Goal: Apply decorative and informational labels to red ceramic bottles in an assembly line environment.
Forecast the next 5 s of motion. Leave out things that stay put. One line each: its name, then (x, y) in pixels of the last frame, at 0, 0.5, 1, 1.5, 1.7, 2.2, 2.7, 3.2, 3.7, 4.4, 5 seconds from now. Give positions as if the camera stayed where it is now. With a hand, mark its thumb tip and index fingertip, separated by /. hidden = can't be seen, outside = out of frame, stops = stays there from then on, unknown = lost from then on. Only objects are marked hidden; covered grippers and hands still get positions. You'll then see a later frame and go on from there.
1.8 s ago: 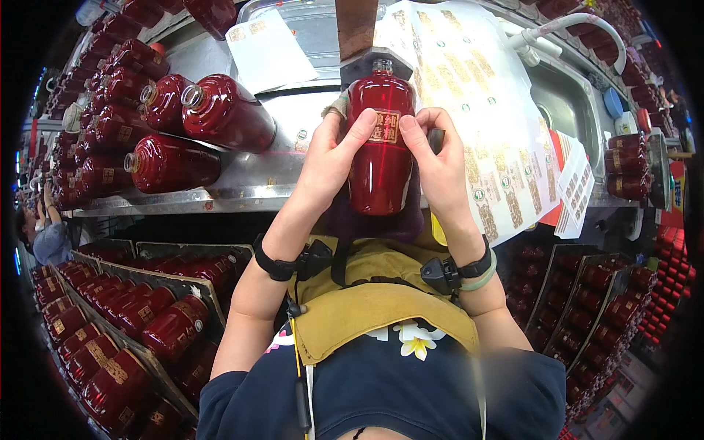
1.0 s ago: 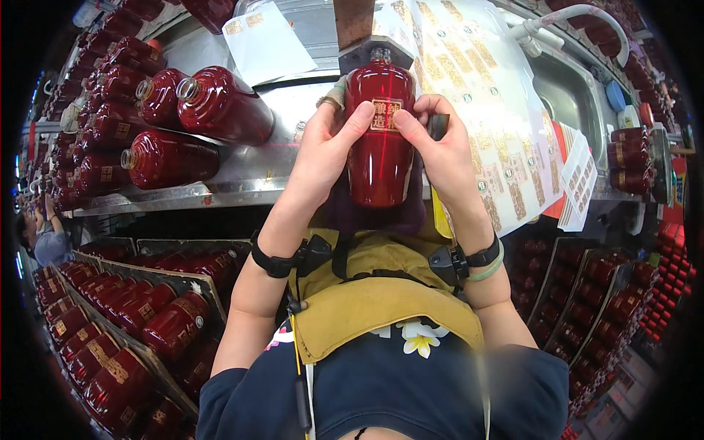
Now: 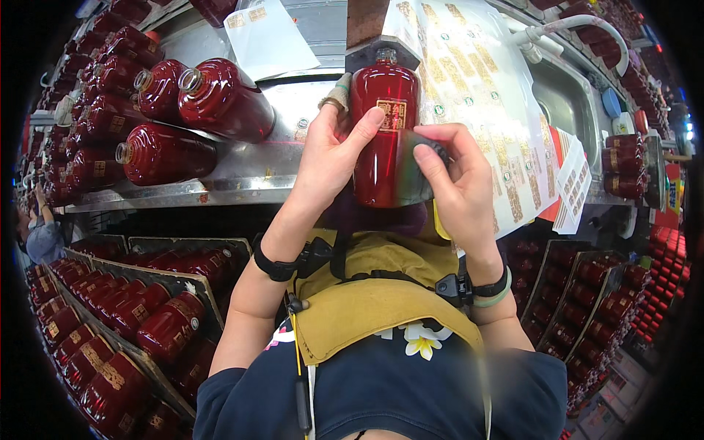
dark green scraper card: (416, 167) (411, 173) (411, 172) (452, 146) (444, 111) (437, 107) (438, 118) (438, 119) (439, 120) (439, 114) (385, 115)
left hand: (381, 111)/(359, 80) (381, 112)/(359, 80) (372, 104)/(360, 80) (345, 103)/(348, 83) (378, 118)/(356, 81) (395, 126)/(365, 91) (374, 96)/(351, 69) (376, 97)/(356, 74) (374, 97)/(357, 73) (386, 119)/(351, 77) (317, 95)/(342, 74)
right hand: (421, 146)/(420, 131) (409, 155)/(413, 142) (414, 152)/(420, 136) (446, 103)/(440, 95) (411, 99)/(419, 99) (406, 96)/(413, 96) (400, 108)/(413, 112) (400, 112)/(417, 112) (395, 124)/(418, 111) (402, 108)/(418, 113) (408, 102)/(361, 75)

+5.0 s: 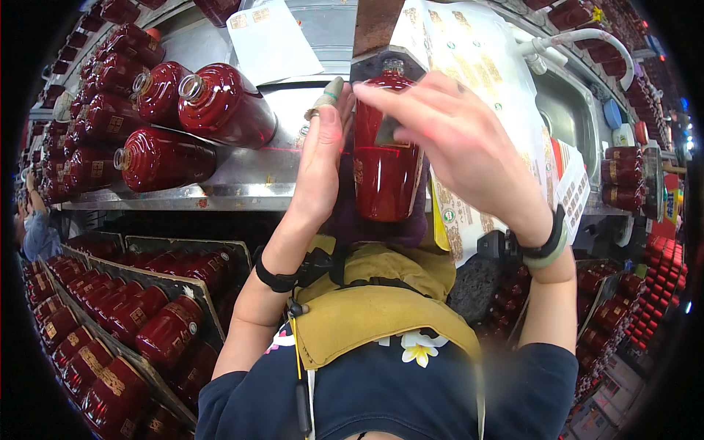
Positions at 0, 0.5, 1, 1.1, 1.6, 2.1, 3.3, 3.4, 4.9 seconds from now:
dark green scraper card: (392, 130) (428, 76) (464, 56) (452, 58) (468, 61) (482, 65) (555, 127) (556, 128) (449, 102)
gold lettering decal: hidden hidden hidden hidden hidden hidden (535, 107) (530, 105) (394, 130)
left hand: (322, 105)/(347, 81) (287, 118)/(327, 90) (406, 179)/(391, 110) (400, 175)/(379, 109) (400, 232)/(337, 143) (370, 204)/(350, 151) (378, 212)/(367, 151) (380, 213)/(371, 152) (391, 131)/(359, 90)
right hand: (416, 117)/(370, 87) (438, 97)/(425, 86) (462, 58)/(463, 38) (455, 70)/(452, 54) (409, 90)/(394, 74) (488, 67)/(490, 51) (545, 110)/(549, 107) (533, 110)/(538, 106) (408, 88)/(410, 84)

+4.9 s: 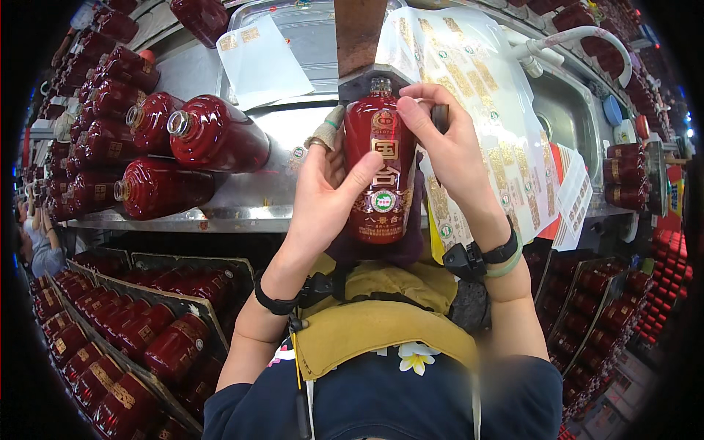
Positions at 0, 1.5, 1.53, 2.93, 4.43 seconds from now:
dark green scraper card: (439, 119) (395, 68) (389, 86) (437, 154) (473, 129)
left hand: (379, 154)/(348, 111) (378, 155)/(347, 115) (378, 155)/(346, 115) (375, 171)/(344, 116) (400, 197)/(400, 126)
right hand: (395, 108)/(398, 102) (415, 84)/(381, 73) (413, 92)/(380, 80) (403, 156)/(418, 111) (481, 126)/(492, 108)

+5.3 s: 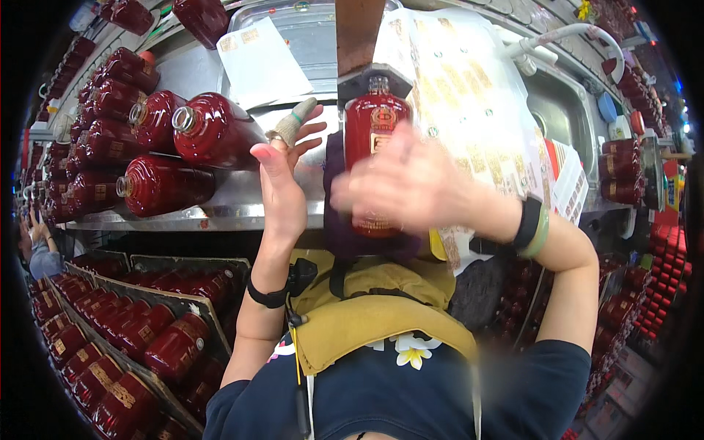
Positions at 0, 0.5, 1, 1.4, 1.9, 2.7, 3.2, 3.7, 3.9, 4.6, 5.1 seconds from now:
red ceramic bottle with gold labels: (377, 156) (378, 160) (375, 158) (378, 156) (377, 160) (379, 160) (382, 159) (393, 189) (137, 242) (102, 191) (102, 187)
dark green scraper card: (446, 114) (434, 109) (443, 133) (446, 140) (364, 160) hidden hidden (480, 88) (494, 108) (486, 144) hidden
left hand: (245, 152)/(309, 104) (353, 233)/(338, 146) (412, 235)/(392, 164) (416, 220)/(376, 141) (331, 186)/(335, 140) (255, 165)/(336, 142) (292, 148)/(353, 149) (393, 182)/(391, 148) (153, 291)/(112, 211) (113, 163)/(95, 181) unknown
right hand: (372, 204)/(357, 198) (422, 112)/(427, 88) (452, 118)/(454, 106) (456, 125)/(455, 112) (399, 178)/(382, 167) (382, 182)/(367, 173) (398, 194)/(387, 190) (482, 90)/(495, 72) (497, 105)/(507, 86) (487, 141)/(496, 128) outside

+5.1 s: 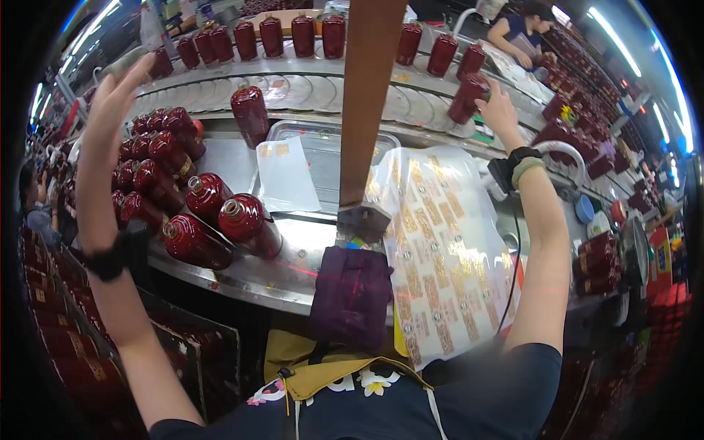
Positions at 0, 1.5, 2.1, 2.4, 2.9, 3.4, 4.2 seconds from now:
dark green scraper card: hidden hidden (434, 260) (396, 293) (388, 296) (384, 299) (456, 266)
plain red ceramic bottle: (251, 114) (205, 137) (363, 278) (362, 269) (360, 271) (356, 271) (354, 274)
plain red ceramic bottle: (469, 99) (349, 123) (334, 136) stops
left hand: (141, 66)/(145, 59) (96, 104)/(142, 64) (371, 235)/(373, 240) (376, 251)/(347, 222) (324, 202)/(308, 182) (319, 205)/(314, 196) (322, 294)/(301, 267)
right hand: (477, 100)/(492, 82) (350, 129)/(352, 102) (406, 253)/(409, 249) (372, 292)/(392, 251) (355, 308)/(392, 250) (362, 307)/(383, 256) (435, 262)/(435, 248)

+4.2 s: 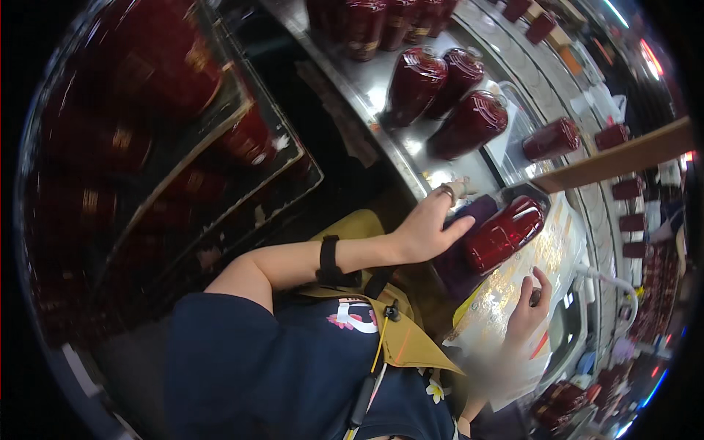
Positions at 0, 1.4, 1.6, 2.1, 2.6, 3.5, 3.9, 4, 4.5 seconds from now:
plain red ceramic bottle: (506, 232) (506, 225) (514, 229) (520, 242) (518, 239) (519, 240) (522, 242) (521, 233) (521, 233)
stack of gold label sheets: hidden hidden hidden hidden hidden hidden (387, 129) (373, 131) (383, 162)
left hand: (468, 223)/(471, 189) (391, 126)/(380, 127) (389, 126)/(379, 120) (353, 108)/(346, 104) (348, 107)/(340, 98) (379, 111)/(373, 104) (372, 117)/(376, 122) (367, 115)/(369, 121) (358, 152)/(363, 159)
right hand: (527, 281)/(534, 272) (497, 260)/(508, 253) (500, 266)/(519, 259) (500, 279)/(520, 278) (498, 273)/(529, 273) (500, 274)/(521, 274) (503, 272)/(527, 272) (502, 268)/(523, 264) (504, 261)/(522, 256)

